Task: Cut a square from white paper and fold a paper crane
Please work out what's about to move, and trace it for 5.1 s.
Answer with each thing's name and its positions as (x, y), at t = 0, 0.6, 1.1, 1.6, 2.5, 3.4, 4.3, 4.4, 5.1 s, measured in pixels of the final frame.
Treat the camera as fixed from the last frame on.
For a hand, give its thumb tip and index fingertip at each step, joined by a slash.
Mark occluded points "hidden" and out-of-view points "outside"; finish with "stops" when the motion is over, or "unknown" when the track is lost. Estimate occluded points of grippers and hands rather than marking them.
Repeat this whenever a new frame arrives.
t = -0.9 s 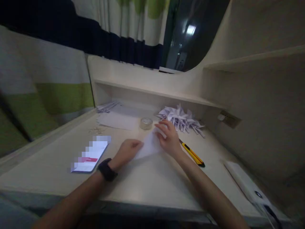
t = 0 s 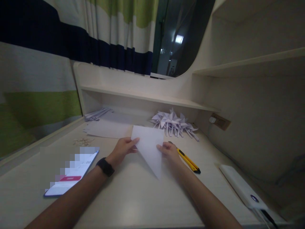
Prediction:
folded white paper sheet: (150, 144) (152, 154) (153, 159) (154, 157) (145, 136) (146, 138) (152, 135) (148, 138) (150, 146)
left hand: (140, 139)/(140, 144) (142, 150)/(140, 154) (143, 153)/(141, 156) (140, 151)/(143, 152) (143, 146)/(143, 148) (148, 155)/(145, 158) (142, 149)/(144, 151) (146, 148)/(148, 153) (147, 152)/(146, 161)
right hand: (157, 147)/(157, 147) (157, 153)/(156, 154) (159, 155)/(156, 154) (160, 153)/(158, 151) (155, 152)/(155, 148) (152, 157)/(154, 146) (157, 151)/(159, 142) (154, 154)/(156, 144) (162, 145)/(162, 139)

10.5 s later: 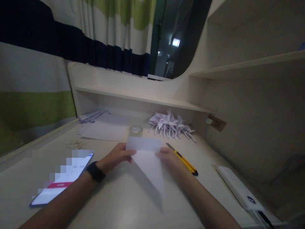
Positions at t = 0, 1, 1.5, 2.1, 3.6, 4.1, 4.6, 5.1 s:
folded white paper sheet: (148, 158) (153, 166) (145, 158) (154, 148) (155, 153) (155, 157) stops
left hand: (137, 152)/(139, 153) (135, 154)/(139, 151) (133, 148)/(134, 141) (147, 152)/(152, 149) (148, 156)/(151, 160) (150, 159)/(155, 161) (151, 161)/(158, 161) (149, 162)/(157, 161)
right hand: (156, 155)/(154, 154) (160, 156)/(156, 151) (158, 150)/(155, 145) (156, 153)/(154, 145) (162, 160)/(161, 159) (163, 161)/(162, 163) (163, 161)/(161, 163) (160, 162)/(160, 160)

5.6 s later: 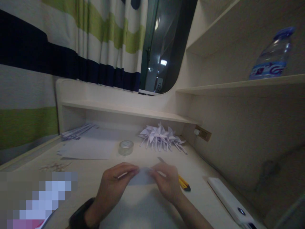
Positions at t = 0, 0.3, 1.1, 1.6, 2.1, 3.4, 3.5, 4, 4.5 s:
folded white paper sheet: (142, 177) (138, 170) (137, 167) (134, 176) (139, 166) (141, 174) (142, 176) (144, 179) (139, 193)
left hand: (137, 171)/(139, 171) (131, 160)/(130, 159) (130, 161)/(131, 160) (137, 167)/(140, 165) (136, 167)/(138, 165) (134, 163)/(134, 159) (134, 163)/(134, 159) (136, 166)/(136, 169) (138, 172)/(136, 180)
right hand: (150, 170)/(149, 172) (153, 166)/(152, 167) (151, 158)/(154, 152) (144, 153)/(145, 159) (143, 159)/(145, 151) (158, 148)/(155, 155) (158, 149)/(155, 156) (157, 149)/(154, 153) (146, 170)/(142, 162)

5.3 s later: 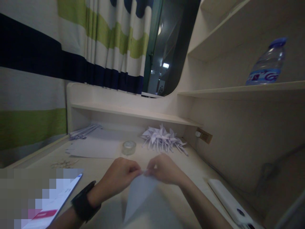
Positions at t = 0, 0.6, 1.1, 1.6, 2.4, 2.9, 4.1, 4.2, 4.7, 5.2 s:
folded white paper sheet: (140, 191) (140, 191) (133, 177) (138, 166) (139, 170) (141, 178) (135, 184) stops
right hand: (146, 173)/(147, 173) (147, 172)/(152, 175) (154, 175)/(149, 164) (153, 164)/(153, 171) (150, 176)/(147, 173) unknown

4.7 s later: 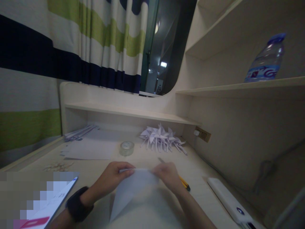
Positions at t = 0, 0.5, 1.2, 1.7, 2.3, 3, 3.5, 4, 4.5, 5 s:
folded white paper sheet: (131, 186) (130, 187) (132, 187) (135, 194) (129, 190) (131, 188) (132, 192) (133, 198) (139, 197) (137, 198)
left hand: (134, 170)/(136, 173) (134, 170)/(136, 172) (134, 169)/(133, 175) (138, 175)/(135, 184) (132, 172)/(128, 179) (134, 170)/(131, 177) (137, 173)/(135, 179) (142, 179)/(140, 186) (135, 181)/(130, 190) (137, 176)/(133, 185)
right hand: (151, 170)/(151, 177) (152, 170)/(154, 177) (154, 166)/(154, 172) (146, 178)/(148, 179) (157, 171)/(159, 173) (147, 170)/(149, 173) (148, 171)/(149, 174) (145, 177)/(146, 179) (150, 176)/(152, 180) (149, 176)/(152, 180)

